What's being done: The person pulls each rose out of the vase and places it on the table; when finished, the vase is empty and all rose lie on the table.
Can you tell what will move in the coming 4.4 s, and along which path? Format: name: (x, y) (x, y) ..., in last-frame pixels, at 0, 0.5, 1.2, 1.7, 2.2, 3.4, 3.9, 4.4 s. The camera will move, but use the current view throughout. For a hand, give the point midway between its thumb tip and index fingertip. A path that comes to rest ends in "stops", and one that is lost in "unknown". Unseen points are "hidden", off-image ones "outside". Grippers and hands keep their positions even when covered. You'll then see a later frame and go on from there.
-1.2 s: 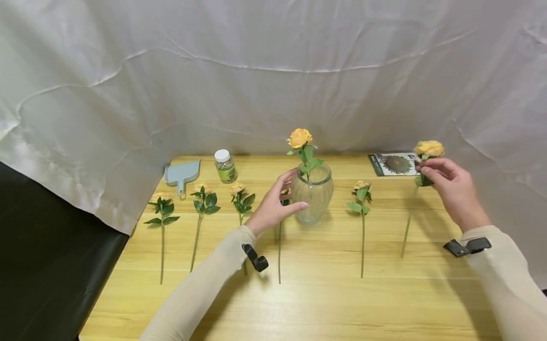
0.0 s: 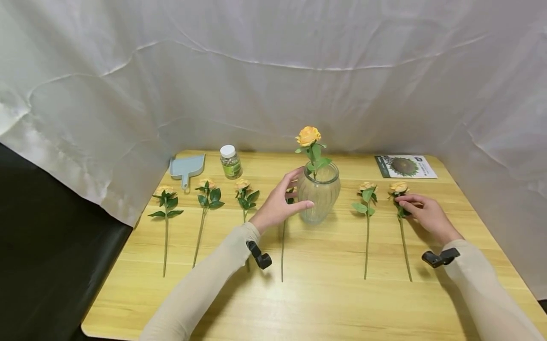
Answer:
yellow rose with leafy stem: (313, 156) (313, 156) (313, 156) (311, 159) (313, 158) (505, 114) (482, 157) (456, 195)
right hand: (399, 200) (411, 175) (357, 152) (317, 170) (311, 166) (483, 120) (477, 157) (449, 192)

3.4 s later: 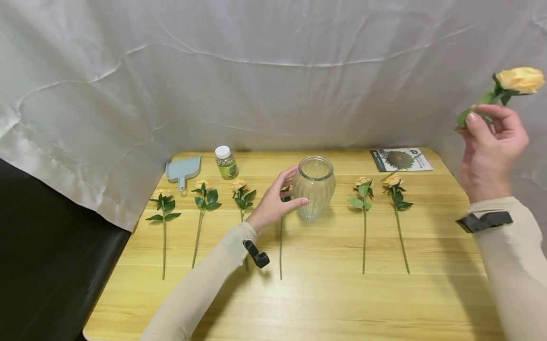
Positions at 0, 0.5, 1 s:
yellow rose with leafy stem: (491, 104) (473, 148) (450, 187)
right hand: (472, 111) (469, 148) (444, 184)

